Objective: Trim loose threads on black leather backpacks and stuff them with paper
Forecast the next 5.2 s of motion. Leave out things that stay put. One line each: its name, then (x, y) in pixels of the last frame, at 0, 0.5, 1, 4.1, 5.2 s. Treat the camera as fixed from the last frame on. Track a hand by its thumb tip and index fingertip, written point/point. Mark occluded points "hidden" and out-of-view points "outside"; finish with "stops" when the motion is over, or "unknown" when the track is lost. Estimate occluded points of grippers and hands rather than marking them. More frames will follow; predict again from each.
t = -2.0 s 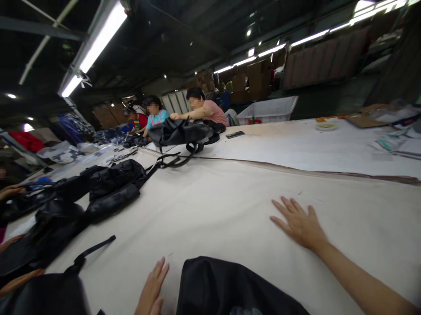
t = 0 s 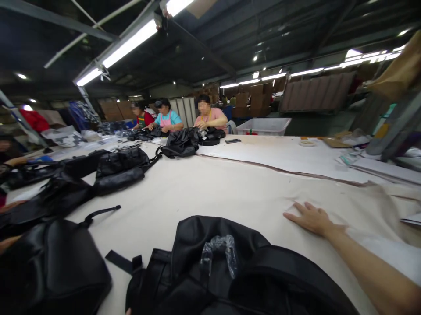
black leather backpack: (234, 276) outside outside hidden hidden

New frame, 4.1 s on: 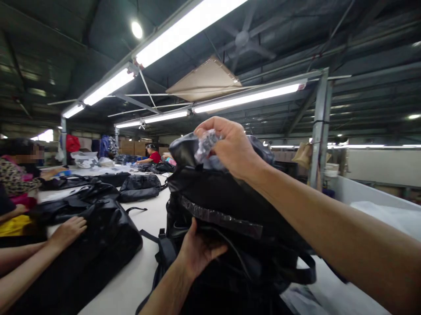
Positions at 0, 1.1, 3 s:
black leather backpack: (230, 227) (230, 299) outside
left hand: (200, 213)/(221, 224) outside/(194, 296) outside
right hand: (199, 136)/(196, 133) outside (247, 274)/(232, 254)

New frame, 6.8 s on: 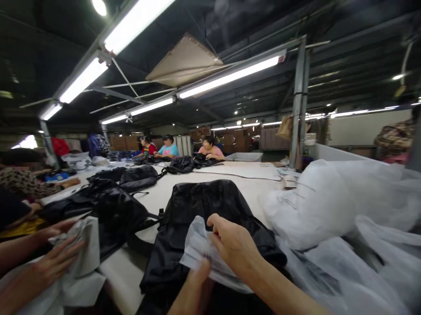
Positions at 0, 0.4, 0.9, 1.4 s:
black leather backpack: (197, 236) (197, 236) (197, 236) (211, 244)
translucent white stuffing sheet: (204, 249) (229, 271) (237, 283) (206, 311)
left hand: (212, 253)/(219, 238) (212, 265)/(215, 268) unknown
right hand: (214, 234)/(208, 230) (230, 226)/(229, 217) (221, 223)/(226, 227) (204, 290)/(201, 295)

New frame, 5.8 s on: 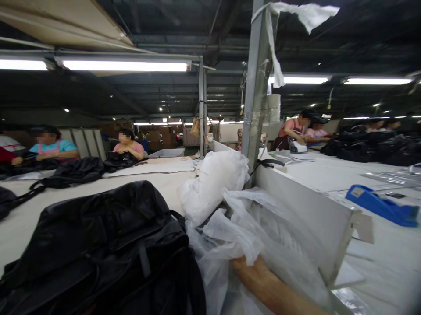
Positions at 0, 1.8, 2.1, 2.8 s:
black leather backpack: (105, 258) hidden hidden (117, 268)
black strap buckle: hidden hidden (248, 309) outside

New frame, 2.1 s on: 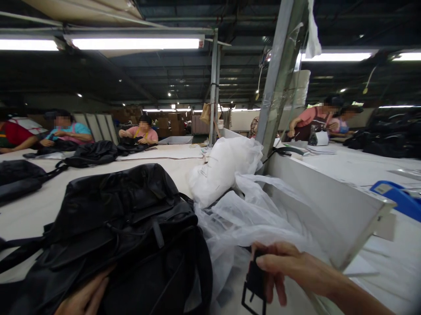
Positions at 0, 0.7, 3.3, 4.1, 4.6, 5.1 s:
black strap buckle: (255, 282) (176, 299) (121, 267) (102, 306) outside outside
right hand: (254, 267)/(257, 280) (172, 272)/(180, 290) (124, 260)/(113, 260) outside outside outside

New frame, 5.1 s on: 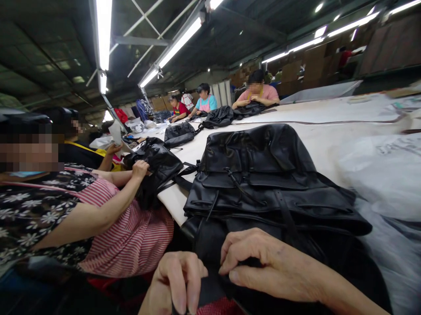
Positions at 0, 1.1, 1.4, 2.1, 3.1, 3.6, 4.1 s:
black strap buckle: (220, 278) (221, 259) (224, 268) (232, 219) (240, 210) (239, 207) (238, 205)
left hand: (178, 306)/(173, 311) (220, 248)/(217, 238) (227, 283)/(234, 284) (242, 222)/(242, 229) (238, 214)/(248, 213) (234, 218)/(244, 215) (242, 222)/(242, 208)
right hand: (231, 277)/(219, 283) (233, 266)/(226, 260) (235, 298)/(223, 268) (242, 223)/(235, 235) (236, 209)/(249, 209) (238, 203)/(247, 208) (240, 201)/(240, 202)

